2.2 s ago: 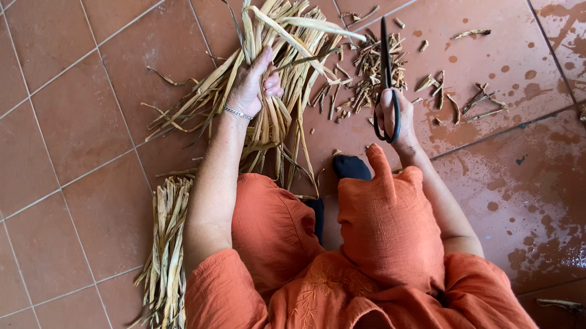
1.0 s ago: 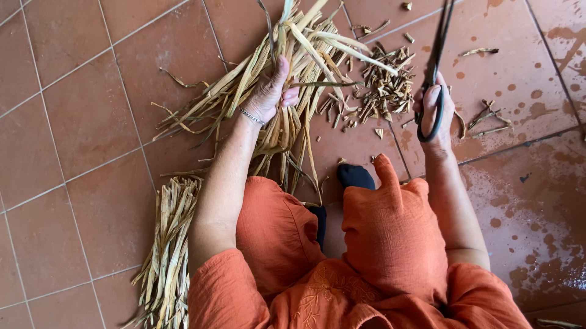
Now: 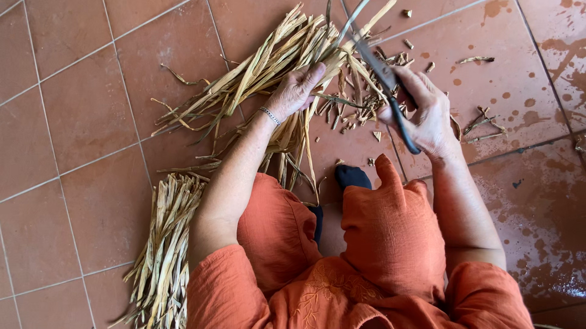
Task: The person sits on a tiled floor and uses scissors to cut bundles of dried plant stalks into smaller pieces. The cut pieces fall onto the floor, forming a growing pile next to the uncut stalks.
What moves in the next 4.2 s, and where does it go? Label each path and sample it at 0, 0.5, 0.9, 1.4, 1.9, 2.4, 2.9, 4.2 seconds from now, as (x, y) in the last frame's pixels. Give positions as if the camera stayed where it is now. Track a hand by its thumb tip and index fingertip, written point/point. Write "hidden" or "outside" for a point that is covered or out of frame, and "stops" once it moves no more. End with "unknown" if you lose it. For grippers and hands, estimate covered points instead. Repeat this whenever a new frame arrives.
large black-handled scissors: (388, 84) (368, 85) (365, 102) (384, 103) (377, 108) (374, 119) (357, 127) (364, 112)
bundle of dried stalks with bent tips: (302, 91) (303, 94) (302, 94) (293, 92) (293, 94) (286, 95) (285, 97) (294, 94)
left hand: (320, 69)/(329, 81) (331, 80)/(327, 66) (327, 81)/(325, 79) (311, 73)/(312, 84) (306, 73)/(301, 94) (288, 63)/(292, 58) (292, 63)/(299, 79) (312, 80)/(314, 82)
right hand: (378, 114)/(399, 75) (360, 111)/(379, 74) (357, 122)/(366, 99) (389, 116)/(387, 102) (377, 123)/(377, 114) (371, 143)/(380, 112) (356, 144)/(360, 120) (359, 125)/(366, 106)

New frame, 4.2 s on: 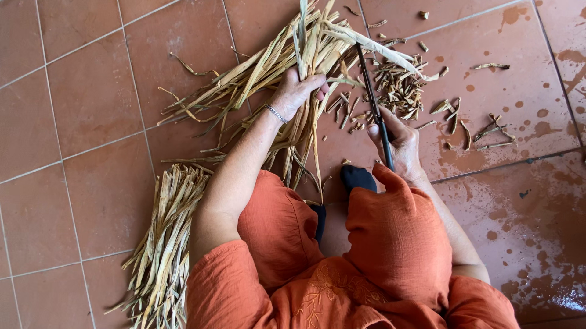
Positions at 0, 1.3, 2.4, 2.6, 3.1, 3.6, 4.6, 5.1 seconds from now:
large black-handled scissors: (376, 111) (368, 116) (363, 120) (365, 118) (371, 133) (364, 132) (409, 118) (405, 125)
bundle of dried stalks with bent tips: (305, 90) (308, 90) (308, 90) (308, 88) (294, 82) (294, 84) (194, 188) (159, 225)
left hand: (324, 76)/(326, 78) (325, 92)/(327, 78) (327, 87)/(326, 78) (326, 84)/(323, 77) (312, 69)/(312, 64) (308, 63)/(313, 66) unknown
right hand: (370, 125)/(378, 106) (367, 133)/(368, 118) (362, 133)/(364, 120) (364, 133)/(366, 129) (367, 148)/(368, 142) (366, 148)/(367, 142) (358, 158)/(363, 153) (353, 160)/(359, 156)

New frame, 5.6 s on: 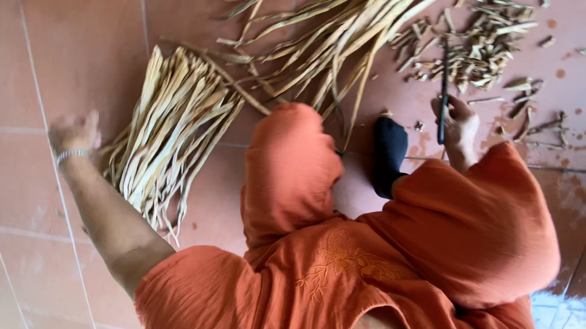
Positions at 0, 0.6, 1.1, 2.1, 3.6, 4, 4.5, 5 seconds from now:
large black-handled scissors: (444, 96) (458, 94) (458, 92) (473, 90) (507, 48) (487, 65) (449, 63) (451, 58)
loose bunch of long dried stalks: (353, 41) outside (385, 12) (394, 71) (389, 84) stops
handful of dried stalks: hidden hidden hidden hidden (404, 17) (396, 34) (405, 35) (411, 38)
left hand: (104, 109)/(101, 125) (373, 56)/outside (363, 45)/(356, 29) (423, 48)/(421, 40) (394, 35)/(395, 27) (394, 47)/(386, 43) (414, 43)/(410, 40) (418, 50)/(415, 45)
right hand: (431, 106)/(441, 101) (445, 111)/(464, 99) (445, 103)/(468, 94) (482, 96)/(458, 91) (507, 47)/(484, 54) (489, 68)/(465, 74) (450, 70)/(448, 61) (455, 63)/(440, 69)

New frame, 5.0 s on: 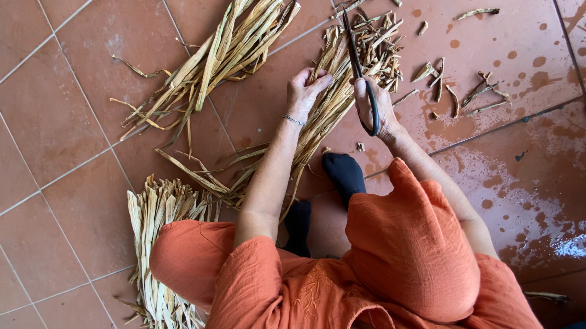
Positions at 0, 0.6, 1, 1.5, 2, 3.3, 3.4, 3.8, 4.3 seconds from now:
large black-handled scissors: (358, 75) (394, 81) (391, 87) (361, 85) (373, 72) (372, 63) (371, 64) (379, 55) (403, 62)
handful of dried stalks: (319, 71) (319, 73) (319, 85) (321, 71) (319, 68) (323, 58) (324, 59) (321, 39) (315, 56)
left hand: (329, 78)/(326, 74) (323, 88)/(312, 79) (318, 104)/(313, 99) (328, 81)/(327, 79) (323, 75)/(322, 74) (334, 69)/(329, 63) (335, 69)/(331, 64) (327, 50)/(323, 45) (322, 68)/(315, 68)
right hand: (360, 80)/(357, 85) (398, 81)/(382, 89) (392, 90)/(378, 95) (366, 95)/(361, 83) (375, 77)/(365, 82) (373, 72)/(369, 61) (369, 72)/(365, 65) (382, 59)/(369, 67) (418, 62)/(392, 62)

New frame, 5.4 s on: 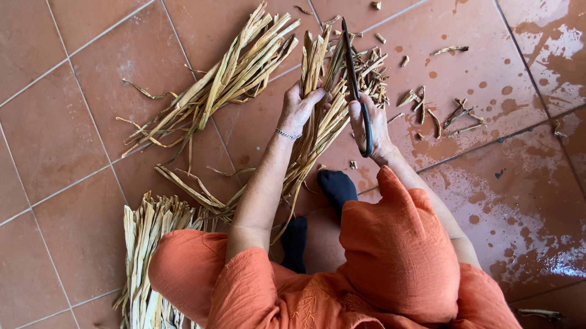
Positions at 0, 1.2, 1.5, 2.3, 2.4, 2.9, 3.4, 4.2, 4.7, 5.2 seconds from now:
large black-handled scissors: (355, 91) (381, 108) (356, 111) (352, 105) (365, 101) (397, 104) (386, 113) (368, 102) (410, 109) (410, 110)
handful of dried stalks: (312, 80) (316, 107) (310, 97) (310, 97) (312, 98) (329, 120) (322, 106) (324, 96) (331, 126) (328, 117)
left hand: (321, 90)/(321, 85) (320, 119)/(315, 115) (318, 102)/(315, 97) (320, 103)/(320, 101) (319, 105)/(318, 104) (330, 134)/(320, 125) (325, 116)/(320, 110) (331, 104)/(328, 100) (335, 139)/(323, 128) (328, 131)/(322, 126)
right hand: (353, 102)/(351, 98) (382, 109)/(375, 119) (360, 119)/(357, 111) (355, 110)/(347, 119) (367, 103)/(356, 115) (405, 101)/(387, 108) (387, 116)/(377, 126) (368, 109)/(364, 113) (419, 104)/(398, 109) (413, 110)/(396, 115)

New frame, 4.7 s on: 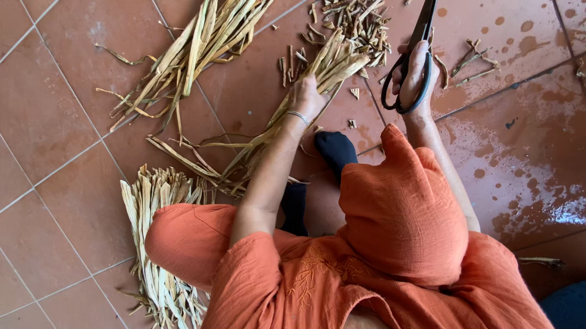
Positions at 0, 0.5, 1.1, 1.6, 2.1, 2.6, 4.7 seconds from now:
large black-handled scissors: (415, 50) (415, 51) (355, 53) (369, 39) (348, 62) (354, 56) (321, 98)
handful of dried stalks: (325, 78) (322, 67) (302, 54) (301, 51) (294, 52) (303, 53) outside
left hand: (331, 94)/(317, 81) (323, 85)/(315, 79) (314, 66)/(311, 56) (311, 66)/(307, 51) (309, 64)/(303, 49) (313, 68)/(314, 56) outside
right hand: (426, 42)/(402, 51) (419, 51)/(399, 59) (357, 67)/(356, 51) (369, 50)/(356, 58) (353, 75)/(345, 68) (356, 66)/(351, 68) outside

